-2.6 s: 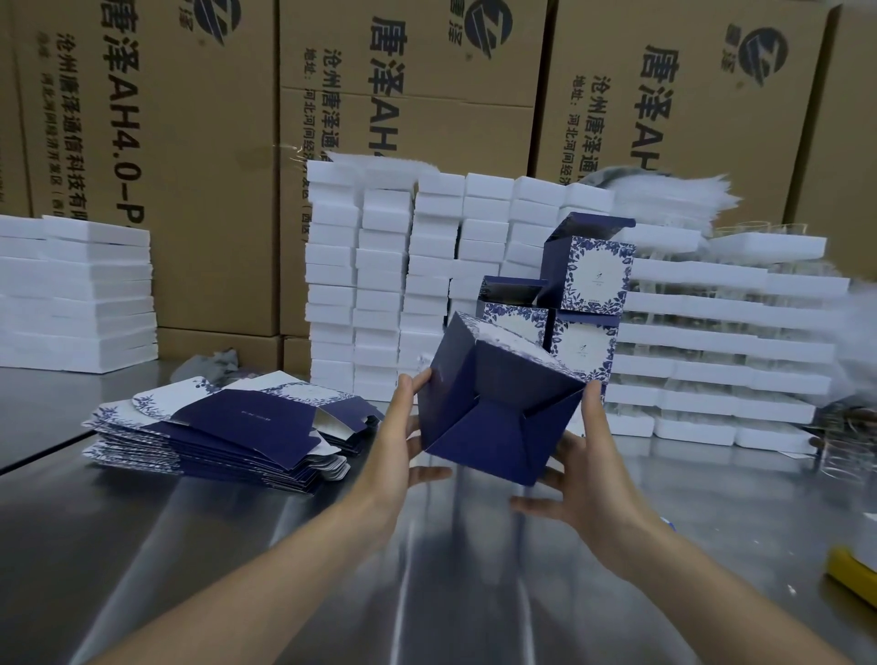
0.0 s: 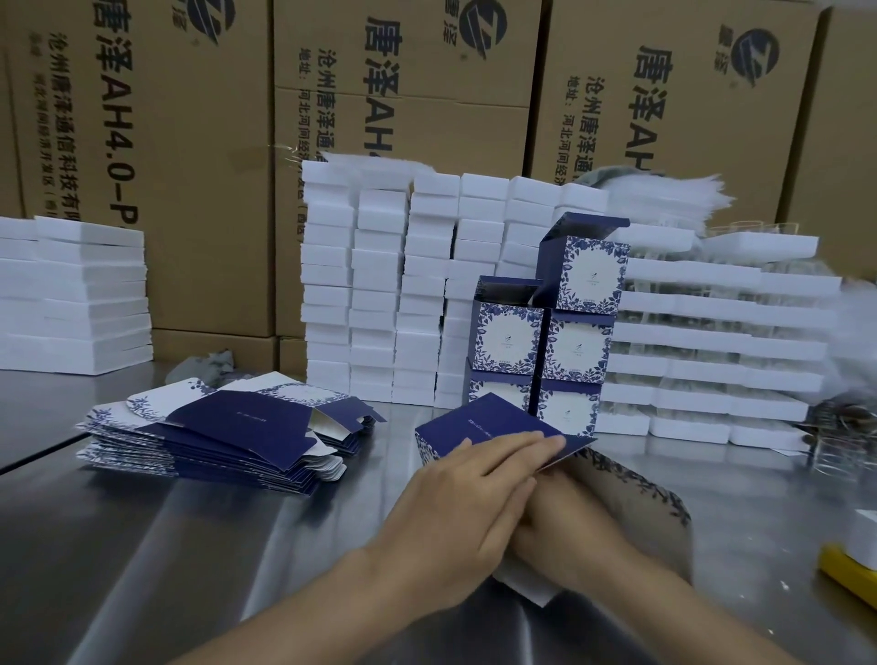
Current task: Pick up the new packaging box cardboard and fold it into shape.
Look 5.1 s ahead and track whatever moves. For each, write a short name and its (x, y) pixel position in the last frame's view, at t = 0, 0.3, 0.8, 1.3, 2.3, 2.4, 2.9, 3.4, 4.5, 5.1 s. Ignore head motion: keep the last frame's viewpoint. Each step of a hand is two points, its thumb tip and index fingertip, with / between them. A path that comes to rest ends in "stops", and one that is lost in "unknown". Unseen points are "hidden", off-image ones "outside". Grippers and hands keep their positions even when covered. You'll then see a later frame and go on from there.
navy floral packaging box: (521, 473) (500, 458) (537, 457) (488, 446) (509, 398) (496, 373) (516, 385) (520, 387) (470, 401) (477, 418)
left hand: (524, 475)/(559, 432) (488, 452)/(514, 416) (506, 434)/(473, 390) (450, 422)/(454, 418) (468, 426)/(455, 410) (448, 397)/(452, 399) (470, 436)/(495, 462) (466, 468)/(476, 495) (421, 449)/(427, 449) (430, 410)/(435, 427)
right hand: (498, 503)/(488, 486) (498, 460)/(486, 461) (520, 412)/(491, 407) (478, 469)/(468, 420) (496, 431)/(458, 456) (505, 415)/(464, 447) (491, 431)/(467, 470) (465, 455)/(464, 498) (526, 413)/(525, 381) (526, 444)/(554, 440)

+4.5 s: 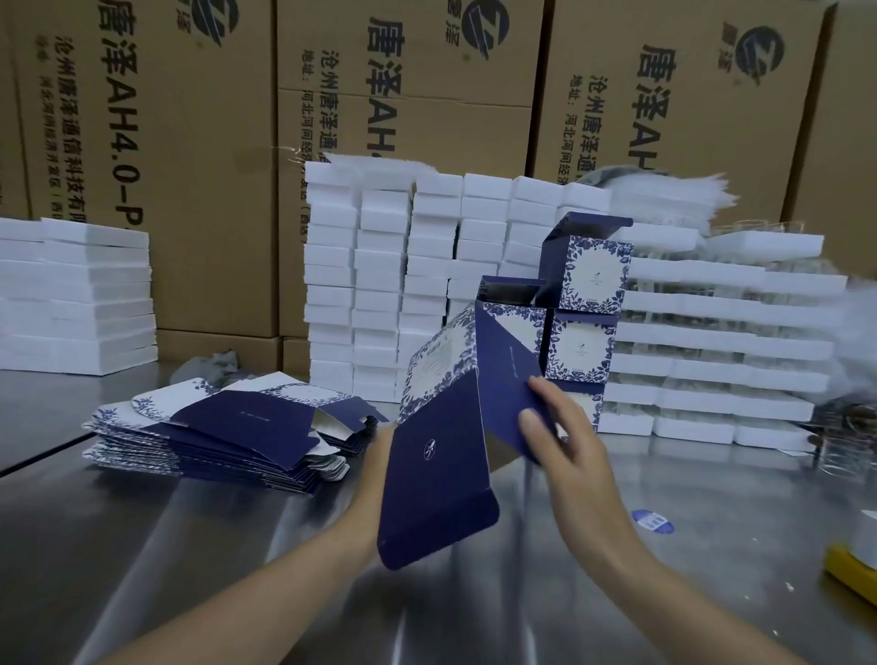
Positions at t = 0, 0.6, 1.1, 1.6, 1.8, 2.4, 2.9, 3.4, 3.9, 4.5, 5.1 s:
navy floral packaging box: (473, 400) (479, 418) (511, 391) (516, 392) (505, 382) (517, 383) (487, 438) (482, 493) (471, 489) (472, 491) (468, 483)
left hand: (423, 449)/(429, 449) (432, 410)/(437, 427) (479, 425)/(450, 391) (462, 428)/(481, 512) (464, 426)/(509, 490) (458, 424)/(501, 443) (456, 400)/(471, 389) (461, 405)/(477, 388) (466, 419)/(466, 424) (488, 451)/(483, 448) (465, 446)/(473, 421)
right hand: (528, 413)/(528, 380) (528, 444)/(557, 440) (495, 440)/(475, 464) (483, 443)/(496, 510) (504, 437)/(506, 489) (454, 487)/(462, 504) (514, 455)/(512, 373) (522, 417)/(520, 391) (501, 437)/(488, 439) (497, 446)/(486, 441) (495, 452)/(490, 433)

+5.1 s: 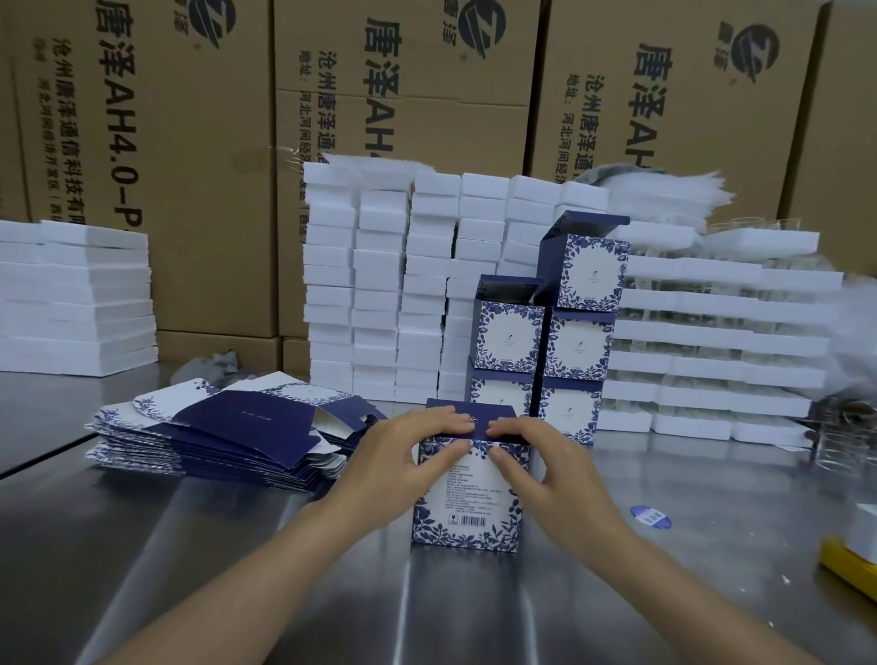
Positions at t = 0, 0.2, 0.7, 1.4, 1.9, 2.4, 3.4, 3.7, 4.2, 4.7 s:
left hand: (465, 443)/(472, 419) (451, 435)/(460, 413) (447, 433)/(454, 413) (428, 426)/(450, 410) (448, 431)/(455, 415) (417, 414)/(437, 406) (461, 450)/(463, 436) (475, 461)/(473, 438) (473, 461)/(471, 459) (444, 438)/(448, 403)
right hand: (494, 449)/(489, 430) (498, 453)/(492, 425) (508, 439)/(497, 428) (512, 438)/(504, 429) (502, 437)/(497, 433) (523, 429)/(521, 417) (496, 461)/(492, 440) (489, 467)/(488, 441) (485, 472)/(481, 466) (490, 486)/(492, 415)

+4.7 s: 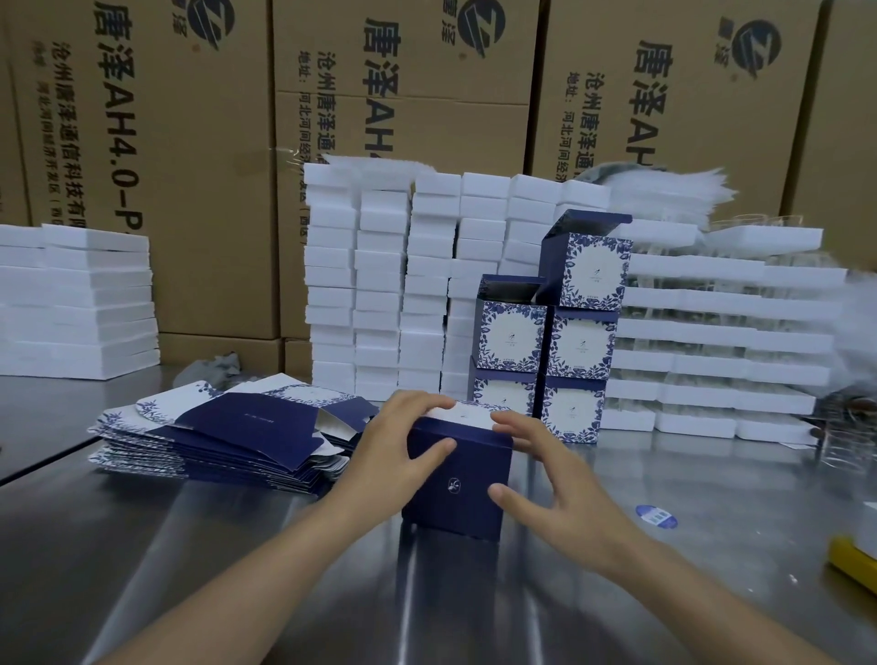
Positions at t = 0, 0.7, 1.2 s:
navy floral packaging box: (459, 470) (490, 488) (502, 450)
left hand: (448, 439)/(452, 404) (464, 469)/(504, 402) (509, 455)/(505, 418)
right hand: (494, 487)/(496, 416) (474, 548)/(476, 422) (489, 477)/(529, 392)

